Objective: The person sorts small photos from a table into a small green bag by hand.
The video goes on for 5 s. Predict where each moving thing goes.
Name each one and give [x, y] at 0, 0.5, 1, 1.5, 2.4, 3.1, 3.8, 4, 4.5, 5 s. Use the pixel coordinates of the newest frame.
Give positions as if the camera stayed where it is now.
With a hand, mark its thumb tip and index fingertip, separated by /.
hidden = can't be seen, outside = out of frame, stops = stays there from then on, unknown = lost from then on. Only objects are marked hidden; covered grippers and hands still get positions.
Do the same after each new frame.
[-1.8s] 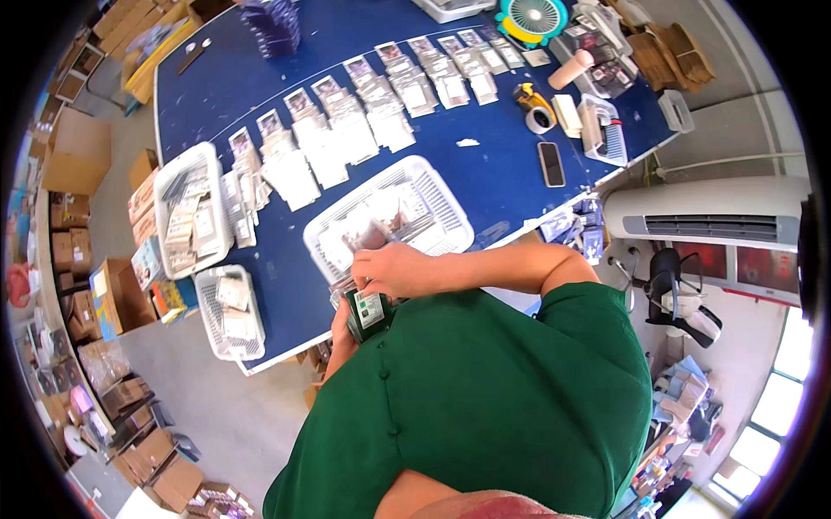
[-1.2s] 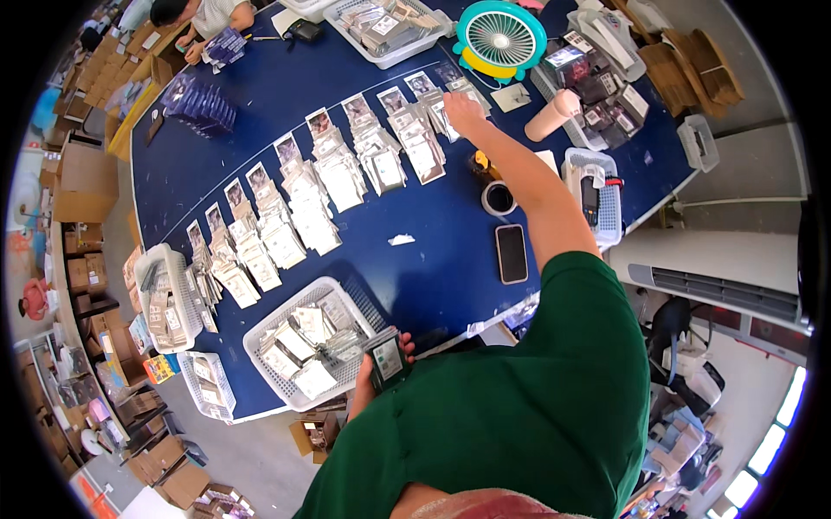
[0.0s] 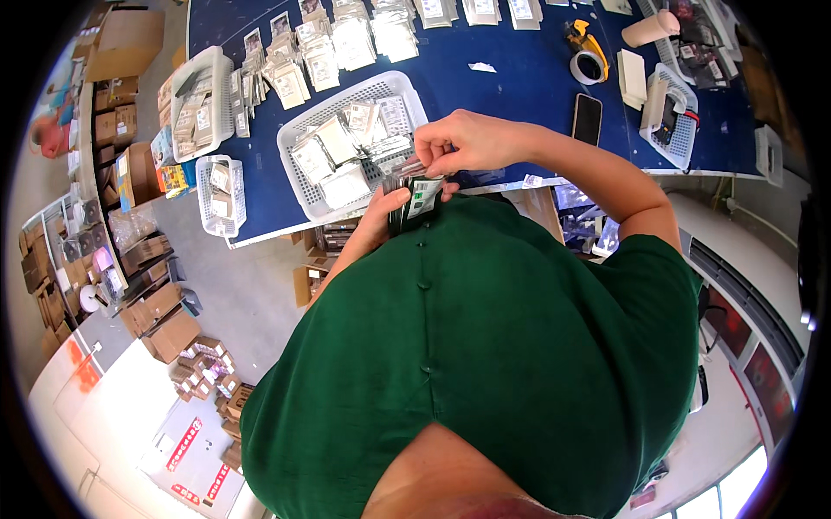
stack of green card pouches: [412, 201] [435, 178] [473, 150] [458, 154] [317, 237] [362, 216] [418, 217] [413, 215] [389, 207] [390, 181]
green pouch with white label: [422, 199] [447, 172] [480, 136] [467, 145] [256, 77] hidden hidden hidden hidden hidden
green pouch with white label: hidden hidden hidden hidden [317, 235] [366, 213] [426, 213] [420, 210] [391, 203] [482, 46]
small photo card: hidden [450, 145] [494, 78] hidden hidden hidden hidden hidden hidden hidden
small photo card: hidden hidden hidden hidden hidden hidden [424, 173] [415, 157] hidden hidden
left hand: [407, 189]/[437, 170] [434, 170]/[458, 151] [467, 148]/[488, 134] [449, 137]/[473, 131] [294, 237]/[326, 215] [344, 202]/[377, 182] [399, 209]/[439, 177] [389, 206]/[437, 173] [360, 186]/[398, 172] [363, 161]/[401, 148]
right hand: [434, 171]/[436, 164] [465, 142]/[469, 136] [504, 59]/[500, 56] [484, 128]/[482, 114] [244, 80]/[248, 74] [364, 187]/[361, 180] [431, 157]/[430, 148] [413, 125]/[414, 119] [400, 188]/[394, 175] [480, 35]/[482, 22]

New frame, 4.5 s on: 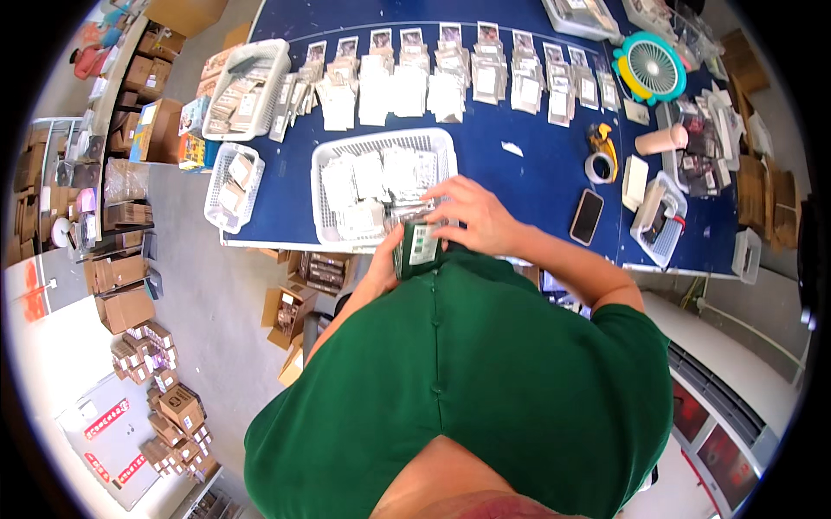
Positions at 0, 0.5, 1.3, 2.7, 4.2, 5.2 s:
stack of green card pouches: [414, 249] [420, 226] [435, 235] [471, 239] [409, 253] [403, 268]
green pouch with white label: [422, 245] [521, 130] hidden hidden hidden hidden
green pouch with white label: hidden [422, 226] [440, 232] [476, 237] [374, 87] hidden
left hand: [396, 222]/[429, 220] [403, 201]/[435, 201] [434, 218]/[449, 216] [462, 217]/[495, 216] [385, 247]/[421, 233] [400, 258]/[423, 231]
right hand: [439, 233]/[438, 220] [522, 120]/[527, 109] [450, 202]/[443, 199] [509, 157]/[505, 155] [368, 94]/[373, 85] [424, 242]/[426, 238]

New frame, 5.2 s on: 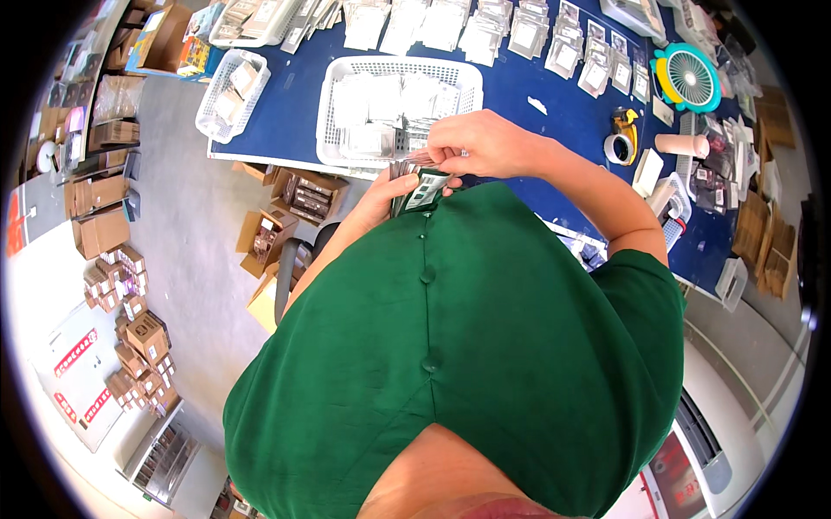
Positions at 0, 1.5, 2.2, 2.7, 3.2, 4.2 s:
stack of green card pouches: [415, 191] [410, 164] [419, 175] [436, 175] [439, 156] [437, 174]
green pouch with white label: [425, 191] [441, 35] hidden hidden hidden hidden
green pouch with white label: hidden [412, 163] [428, 174] [445, 174] [467, 105] hidden
green pouch with white label: hidden hidden hidden hidden [440, 152] [444, 174]
left hand: [418, 176]/[443, 157] [390, 144]/[413, 136] [415, 152]/[447, 150] [431, 149]/[468, 158] [423, 118]/[454, 125] [439, 151]/[462, 150]
right hand: [446, 165]/[448, 162] [439, 32]/[441, 26] [443, 152]/[447, 147] [473, 107]/[476, 103] [485, 91]/[489, 90] [457, 149]/[459, 145]

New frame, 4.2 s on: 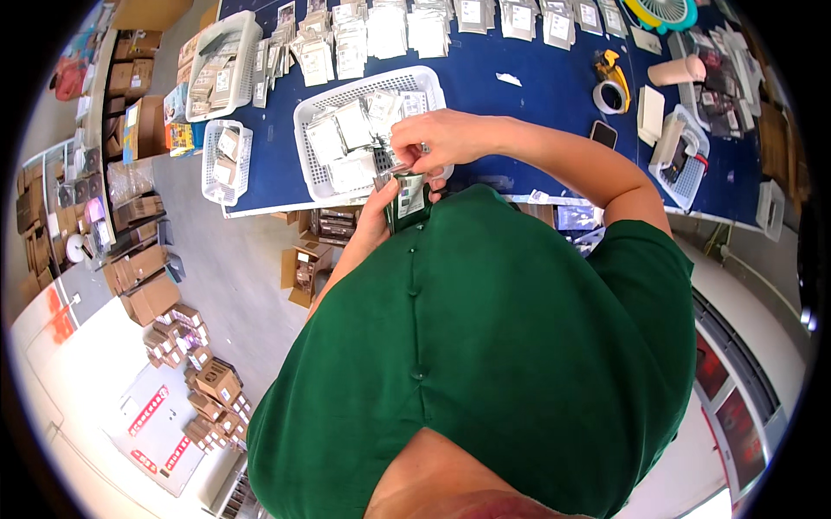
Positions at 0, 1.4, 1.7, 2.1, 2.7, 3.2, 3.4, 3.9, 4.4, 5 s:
stack of green card pouches: [404, 197] [417, 174] [427, 170] [426, 200] [438, 189] [449, 167] [445, 155] [444, 165] [427, 193] [443, 184]
green pouch with white label: [410, 195] [464, 16] hidden hidden hidden hidden hidden hidden hidden hidden
green pouch with white label: hidden [418, 175] [429, 168] [434, 198] [445, 186] [476, 125] [514, 32] hidden hidden hidden
green pouch with white label: hidden hidden hidden hidden hidden hidden [446, 154] [446, 163] [435, 190] [449, 178]
left hand: [394, 177]/[425, 163] [386, 156]/[422, 147] [408, 149]/[435, 138] [417, 177]/[447, 167] [426, 165]/[469, 166] [423, 133]/[454, 137] [417, 130]/[455, 128] [428, 145]/[452, 136] [418, 171]/[450, 165] [431, 159]/[470, 160]
right hand: [416, 166]/[417, 161] [469, 10]/[467, 1] [423, 115]/[422, 111] [443, 168]/[450, 165] [464, 111]/[461, 105] [484, 115]/[488, 104] [515, 27]/[514, 20] [469, 48]/[473, 43] [448, 162]/[448, 157] [477, 106]/[474, 103]

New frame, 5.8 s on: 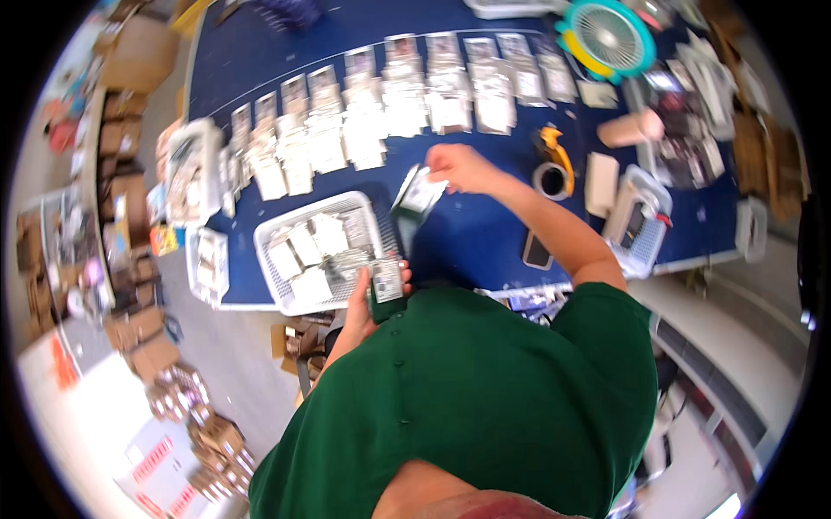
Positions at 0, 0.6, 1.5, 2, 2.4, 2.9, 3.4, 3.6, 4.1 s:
stack of green card pouches: [386, 287] [330, 323] [275, 340] [296, 344] [295, 342] [274, 326] [290, 292] [306, 295] [312, 309]
green pouch with white label: [418, 193] [282, 191] hidden hidden hidden hidden hidden hidden hidden
green pouch with white label: [387, 283] [331, 322] [274, 339] [298, 342] [299, 340] [268, 329] [331, 196] [452, 147] [446, 107]
green pouch with white label: hidden hidden hidden hidden hidden hidden [290, 289] [307, 295] [312, 308]
left hand: [361, 266]/[391, 255] [306, 323]/[338, 297] [259, 338]/[285, 313] [280, 345]/[306, 314] [277, 338]/[307, 315] [256, 313]/[278, 303] [273, 285]/[305, 284] [282, 291]/[324, 288] [292, 307]/[328, 293]
right hand: [430, 183]/[434, 175] [278, 187]/[276, 174] [264, 326]/[267, 324] [293, 322]/[294, 317] [279, 299]/[278, 291] [256, 330]/[258, 317] [331, 184]/[338, 169] [448, 140]/[456, 123] [442, 106]/[444, 92]

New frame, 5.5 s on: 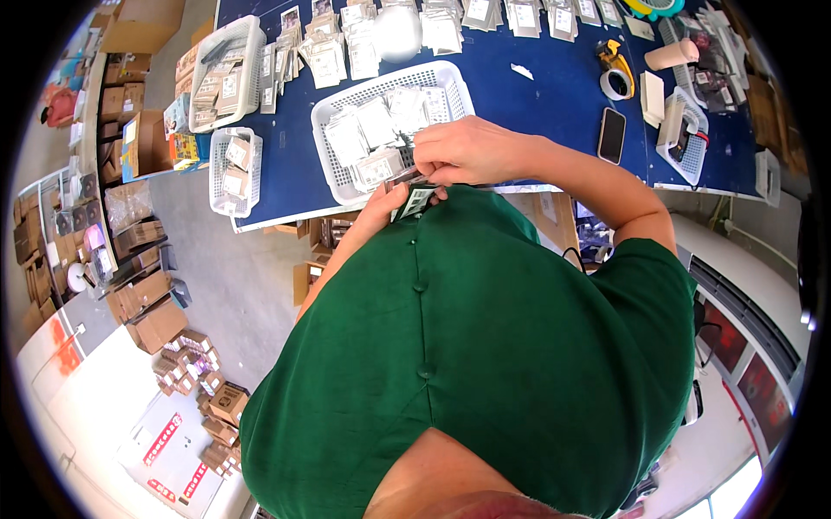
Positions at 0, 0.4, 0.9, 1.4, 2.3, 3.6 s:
stack of green card pouches: [410, 201] [429, 187] [444, 162] [420, 168] [415, 181] [419, 184]
green pouch with white label: [417, 201] [436, 184] [454, 154] [458, 44] hidden hidden
left hand: [404, 185]/[435, 174] [422, 164]/[461, 160] [425, 129]/[460, 133] [381, 143]/[432, 137] [412, 166]/[435, 150] [409, 161]/[449, 155]
right hand: [435, 174]/[432, 170] [469, 122]/[469, 119] [470, 129]/[472, 120] [467, 30]/[468, 23] [433, 153]/[431, 150] [447, 94]/[448, 88]

